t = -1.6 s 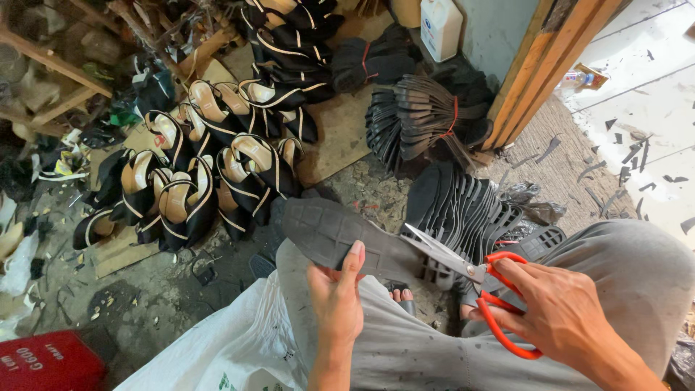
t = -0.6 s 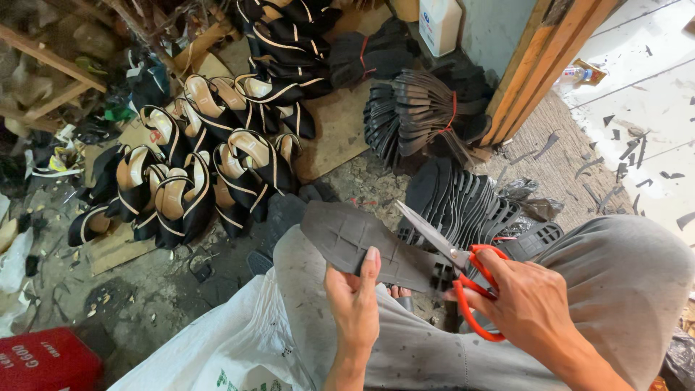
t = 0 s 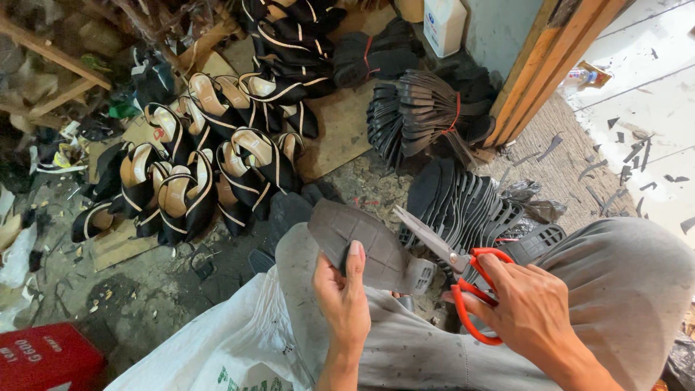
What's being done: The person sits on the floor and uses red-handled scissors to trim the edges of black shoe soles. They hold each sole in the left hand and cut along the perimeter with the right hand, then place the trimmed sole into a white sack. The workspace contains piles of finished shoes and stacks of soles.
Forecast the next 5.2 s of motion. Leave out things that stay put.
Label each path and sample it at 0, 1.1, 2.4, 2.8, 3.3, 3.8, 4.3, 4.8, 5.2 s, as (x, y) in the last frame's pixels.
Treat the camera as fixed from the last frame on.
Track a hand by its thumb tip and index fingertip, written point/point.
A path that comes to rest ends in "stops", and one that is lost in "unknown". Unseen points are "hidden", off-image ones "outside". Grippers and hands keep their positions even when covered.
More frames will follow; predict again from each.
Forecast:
red-handled scissors: (458, 263) (442, 269) (446, 266) (471, 256) (469, 261) (468, 259) (471, 268) (476, 273) (478, 276)
black rubber shoe sole: (371, 250) (375, 258) (385, 273) (384, 272) (389, 279) (391, 295) (375, 313) (369, 319) (367, 324)
left hand: (354, 248)/(354, 241) (359, 252)/(352, 237) (376, 260)/(372, 247) (374, 257)/(373, 243) (380, 261)/(380, 233) (391, 276)/(395, 237) (379, 295)/(399, 248) (374, 305)/(397, 257) (371, 310)/(394, 262)
right hand: (456, 294)/(478, 257) (441, 298)/(466, 262) (449, 299)/(469, 262) (467, 284)/(492, 248) (473, 293)/(492, 252) (474, 298)/(493, 261) (485, 299)/(498, 259) (494, 308)/(496, 260) (501, 313)/(508, 272)

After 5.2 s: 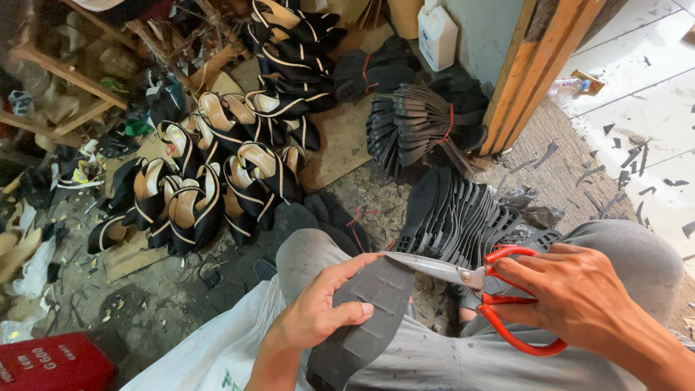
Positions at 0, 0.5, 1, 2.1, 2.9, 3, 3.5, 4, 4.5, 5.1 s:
red-handled scissors: (472, 278) (488, 255) (455, 281) (433, 275) (446, 283) (437, 288) (430, 276) stops
black rubber shoe sole: (362, 324) (336, 193) (323, 242) (325, 245) (323, 240) (321, 239) (333, 240) (336, 243) (343, 242) (353, 247)
left hand: (365, 309)/(388, 264) (354, 248)/(334, 215) (364, 249)/(338, 234) (378, 264)/(356, 243) (354, 255)/(343, 243) (365, 259)/(343, 238) (372, 264)/(350, 231) (366, 261)/(345, 232) (375, 270)/(350, 236) (373, 264)/(335, 230)
right hand: (495, 314)/(501, 274) (484, 283)/(503, 272) (442, 310)/(465, 266) (434, 308)/(458, 272) (446, 318)/(451, 273) (437, 319)/(448, 280) (427, 309)/(448, 269) stops

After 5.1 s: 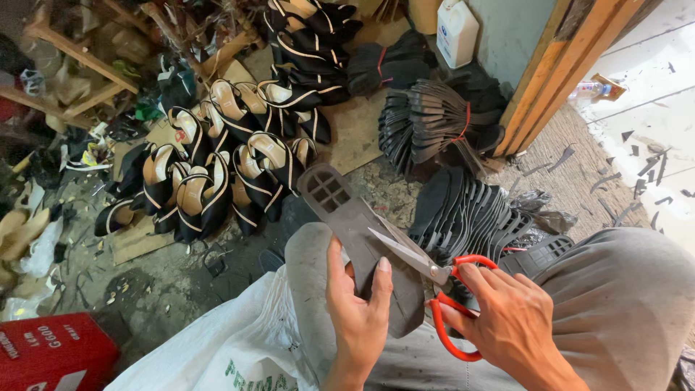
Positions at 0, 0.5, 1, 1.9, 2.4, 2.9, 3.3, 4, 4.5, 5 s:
red-handled scissors: (440, 275) (440, 274) (438, 272) (441, 282) (440, 286) (467, 287) (446, 285) (444, 281) (473, 284) (453, 270)
black rubber shoe sole: (364, 244) (366, 244) (368, 246) (377, 263) (378, 268) (371, 260) (381, 274) (383, 277) (387, 275) (388, 282)
left hand: (383, 263)/(346, 226) (386, 267)/(350, 230) (379, 262)/(357, 236) (370, 249)/(352, 227) (367, 248)/(355, 235) (349, 246)/(337, 229) (364, 250)/(355, 236) (361, 252)/(349, 246) (353, 248)/(349, 229) (372, 258)/(367, 246)
right hand: (439, 308)/(463, 271) (437, 308)/(460, 273) (436, 304)/(457, 274) (439, 312)/(460, 277) (437, 319)/(459, 291) (463, 318)/(481, 281) (451, 317)/(465, 276) (443, 310)/(466, 276) (466, 306)/(480, 306) (449, 299)/(467, 264)

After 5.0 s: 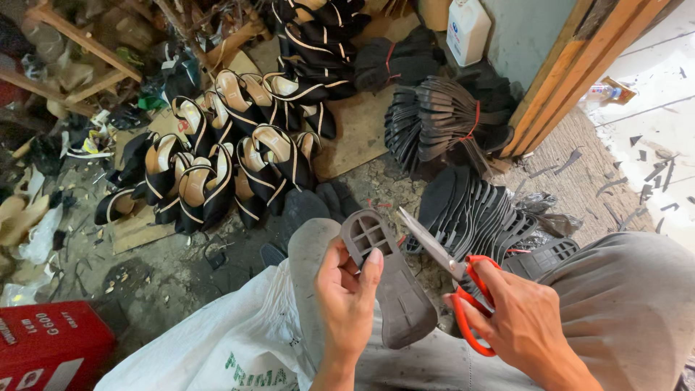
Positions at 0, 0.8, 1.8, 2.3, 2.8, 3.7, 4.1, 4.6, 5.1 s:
red-handled scissors: (457, 270) (471, 275) (493, 265) (439, 276) (452, 278) (457, 275) (466, 271) (544, 241) (555, 248)
black rubber shoe sole: (393, 280) (365, 307) (316, 176) (311, 248) (319, 221) (341, 221) (358, 218) (368, 202) (378, 187)
left hand: (378, 255)/(372, 243) (374, 270)/(378, 240) (341, 239)/(320, 205) (378, 254)/(314, 222) (371, 253)/(328, 199) (367, 245)/(350, 216) (364, 239)/(347, 207) (366, 145)/(330, 126) (448, 232)/(430, 233)
right hand: (452, 299)/(472, 264) (474, 308)/(493, 267) (486, 292)/(496, 285) (434, 307)/(460, 266) (455, 309)/(473, 279) (453, 306)/(475, 272) (457, 299)/(482, 263) (529, 253)/(519, 247) (539, 258)/(532, 251)

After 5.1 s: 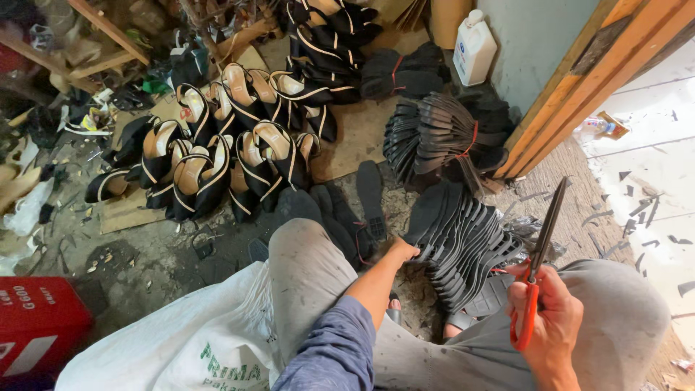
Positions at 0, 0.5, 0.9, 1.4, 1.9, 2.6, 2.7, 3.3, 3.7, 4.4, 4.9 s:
red-handled scissors: (533, 272) (498, 265) (462, 293) (457, 279) (447, 301) (442, 296) (442, 297) (440, 294) (438, 289) (440, 290) (431, 289)
black rubber shoe sole: (425, 217) (429, 227) (388, 269) (369, 266) (319, 240) (332, 245) (333, 247) (339, 250) (342, 251) (342, 254) (350, 256)
left hand: (434, 246)/(416, 245) (404, 201)/(398, 203) (350, 240)/(355, 235) (368, 249)/(367, 237) (325, 237)/(320, 232) (333, 244)/(329, 234) (334, 244)/(330, 232) (345, 248)/(339, 232) (354, 257)/(332, 222) (355, 258)/(332, 217) (332, 236)/(340, 239)
right hand: (518, 281)/(512, 273) (483, 289)/(492, 275) (457, 321)/(485, 288) (431, 315)/(442, 306) (438, 327)/(469, 293) (434, 325)/(464, 290) (436, 327)/(463, 291) (439, 326)/(463, 289) (433, 320)/(459, 282) (436, 324)/(461, 282) (427, 321)/(452, 289)

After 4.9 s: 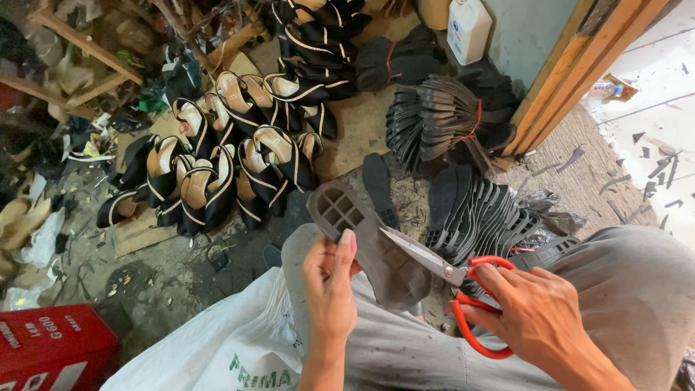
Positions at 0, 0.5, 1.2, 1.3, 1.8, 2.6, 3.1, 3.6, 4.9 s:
red-handled scissors: (455, 276) (467, 264) (452, 262) (454, 265) (463, 269) (470, 271) (474, 273) (477, 276) (493, 266)
black rubber shoe sole: (372, 250) (388, 258) (405, 278) (403, 283) (368, 293) (363, 305) (359, 307) (353, 316) (321, 201)
left hand: (349, 233)/(356, 235) (360, 247)/(354, 227) (385, 257)/(380, 232) (380, 255)/(377, 230) (368, 255)/(375, 226) (373, 270)/(386, 236) (376, 271)/(393, 244) (377, 283)/(398, 259) (370, 235)/(346, 209)
right hand: (455, 309)/(477, 273) (462, 295)/(487, 256) (450, 297)/(476, 263) (450, 298)/(477, 264) (462, 307)/(484, 268) (479, 308)/(501, 268) (486, 310)/(508, 268) (492, 314)/(508, 266) (486, 295)/(500, 287)

